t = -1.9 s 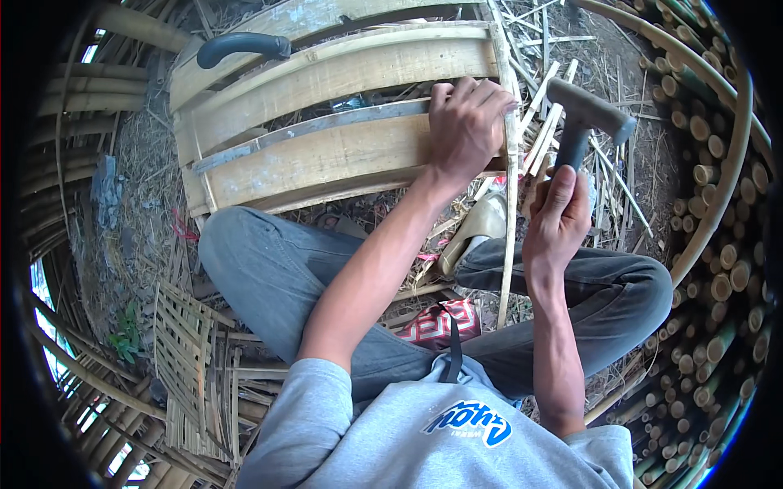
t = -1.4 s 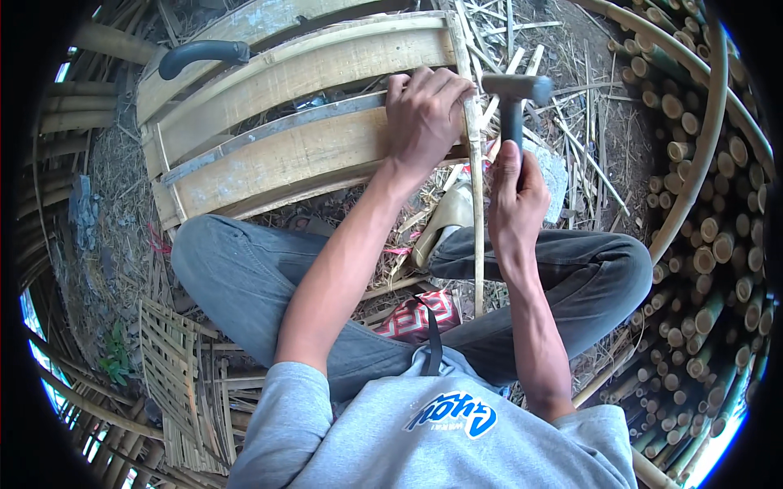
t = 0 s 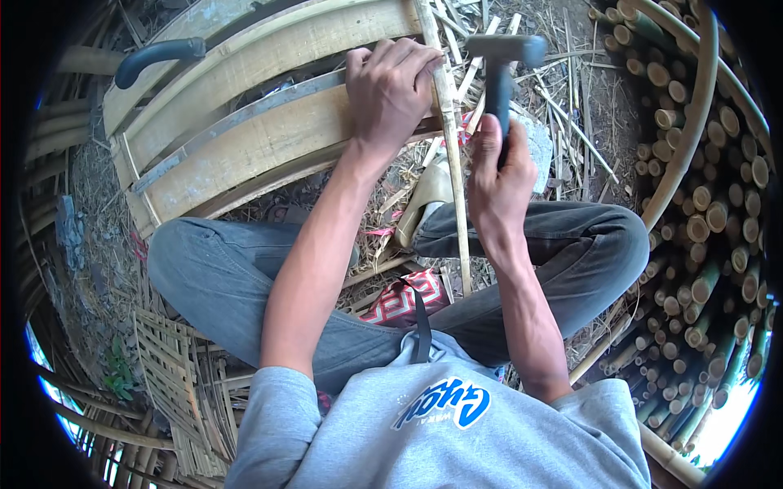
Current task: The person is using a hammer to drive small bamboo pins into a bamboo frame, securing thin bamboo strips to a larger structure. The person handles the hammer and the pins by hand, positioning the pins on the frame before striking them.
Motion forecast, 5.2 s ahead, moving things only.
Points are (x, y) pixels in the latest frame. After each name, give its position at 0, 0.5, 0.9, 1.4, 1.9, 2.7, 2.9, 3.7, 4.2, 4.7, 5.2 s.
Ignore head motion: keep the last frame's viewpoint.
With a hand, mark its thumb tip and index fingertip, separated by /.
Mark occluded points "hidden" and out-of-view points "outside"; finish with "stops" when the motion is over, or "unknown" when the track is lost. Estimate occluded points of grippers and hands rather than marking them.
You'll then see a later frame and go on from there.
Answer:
hammer with dark pipe handle: (498, 93) (492, 92) (480, 96) (479, 96) (484, 92) (489, 90) (498, 94) (497, 107) (487, 97) (518, 95) (487, 94)
right hand: (484, 121)/(485, 126) (479, 121)/(483, 128) (474, 124)/(479, 129) (477, 120)/(481, 126) (473, 118)/(477, 130) (475, 118)/(481, 126) (479, 119)/(486, 123) (488, 120)/(480, 147) (480, 119)/(476, 136) (491, 117)/(488, 126) (473, 121)/(473, 131)

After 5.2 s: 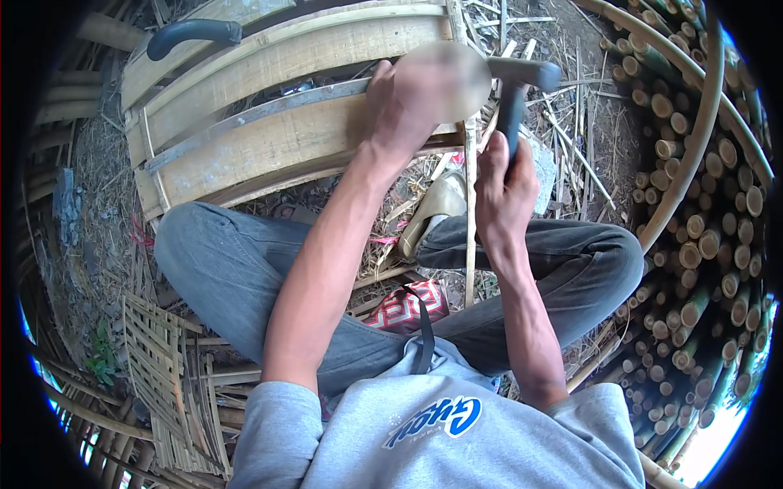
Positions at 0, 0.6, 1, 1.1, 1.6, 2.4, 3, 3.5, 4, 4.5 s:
hammer with dark pipe handle: (510, 117) (538, 149) (613, 184) (620, 189) (559, 169) (555, 171) (550, 171) (544, 172) (539, 173) (534, 170)
left hand: (458, 83)/(456, 76) (459, 83)/(459, 76) (448, 84)/(444, 75) (445, 84)/(443, 73) (430, 198)/(428, 180) (432, 158)/(437, 145) (439, 152)/(437, 149) (446, 160)/(444, 155) (449, 162)/(442, 143) (453, 179)/(448, 179)
right hand: (496, 140)/(493, 150) (522, 159)/(508, 168) (615, 186)/(588, 181) (623, 194)/(594, 187) (558, 177)/(537, 178) (564, 181)/(528, 189) (559, 179)/(524, 190) unknown

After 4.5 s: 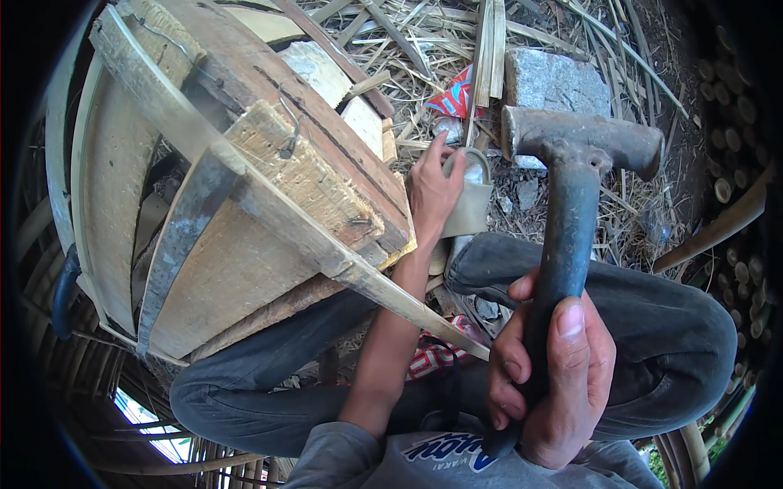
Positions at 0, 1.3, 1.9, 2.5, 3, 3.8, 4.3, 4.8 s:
hammer with dark pipe handle: (569, 232) hidden (592, 277) (543, 314) (541, 274) (509, 52) (507, 30) (466, 16)
small thin pin: hidden hidden hidden (411, 304) (409, 276) (313, 89) (302, 90) (274, 110)
left hand: (454, 154)/(450, 152) (431, 112)/(431, 119) (385, 243)/(386, 250) (406, 341)/(421, 311) (381, 307)/(393, 267) (259, 156)/(224, 134) (255, 163)/(222, 139) (255, 162)/(231, 132)

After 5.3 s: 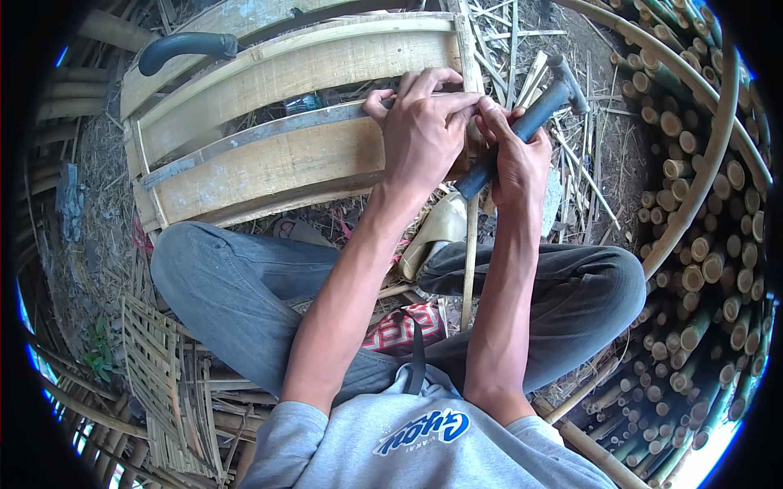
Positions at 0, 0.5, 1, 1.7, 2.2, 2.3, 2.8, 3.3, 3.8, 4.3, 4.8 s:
hammer with dark pipe handle: (533, 119) (557, 144) (569, 151) (526, 153) (527, 155) (513, 147) (519, 153) (513, 147) (519, 148) (519, 145) (512, 148)
right hand: (488, 102)/(507, 115) (540, 141)/(526, 158) (537, 161)/(517, 171) (519, 183)/(504, 197) (510, 179)/(498, 190) (502, 177)/(494, 190) (500, 175)/(489, 192) (499, 175)/(492, 195) (504, 174)/(495, 197) stops

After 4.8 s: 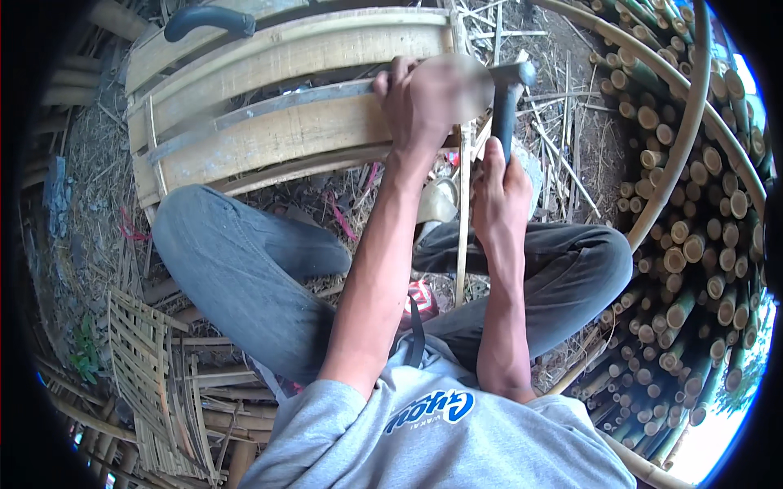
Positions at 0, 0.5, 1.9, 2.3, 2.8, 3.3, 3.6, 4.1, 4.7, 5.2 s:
hammer with dark pipe handle: (503, 122) (510, 129) (506, 123) (512, 121) (573, 124) (534, 122) (566, 149) (590, 179) (555, 170) (550, 167)
left hand: (468, 82)/(464, 78) (470, 88)/(464, 80) (464, 82)/(459, 75) (455, 82)/(460, 80) (455, 79)/(456, 73) (458, 80)/(455, 75) (456, 79)/(451, 73) (432, 129)/(422, 114) (428, 167)/(419, 162) (426, 169)/(420, 165)
right hand: (496, 139)/(483, 167) (497, 151)/(476, 174) (494, 146)/(480, 163) (499, 146)/(484, 167) (543, 138)/(520, 161) (518, 140)/(508, 171) (560, 160)/(536, 186) (593, 186)/(559, 197) (563, 181)/(525, 189) (558, 177)/(522, 187)

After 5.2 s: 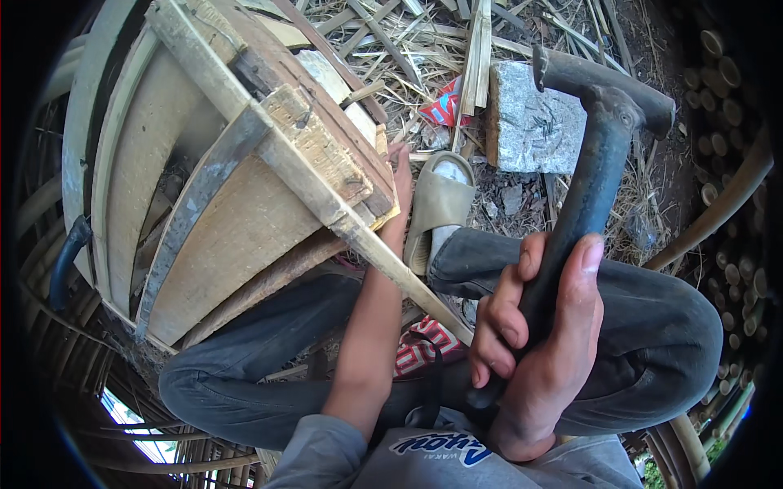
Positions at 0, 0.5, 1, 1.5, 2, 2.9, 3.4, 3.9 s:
hammer with dark pipe handle: (590, 196) (587, 273) (610, 335) (592, 237) (622, 230) (591, 220) (584, 224) (578, 221)
small thin pin: hidden (373, 318) (418, 331) (490, 346) (540, 311) (495, 323) (484, 325) (479, 328)
left hand: (411, 148)/(403, 144) (373, 328)/(365, 312) (486, 411)/(476, 403) (373, 359)/(388, 352) (420, 149)/(418, 144) stops
right hand: (608, 232)/(520, 264) (522, 268)/(531, 299) (485, 397)/(558, 363) (532, 355)/(562, 255) (560, 307)/(598, 248) (518, 303)/(565, 248) (508, 307)/(555, 246) (500, 311)/(547, 245)

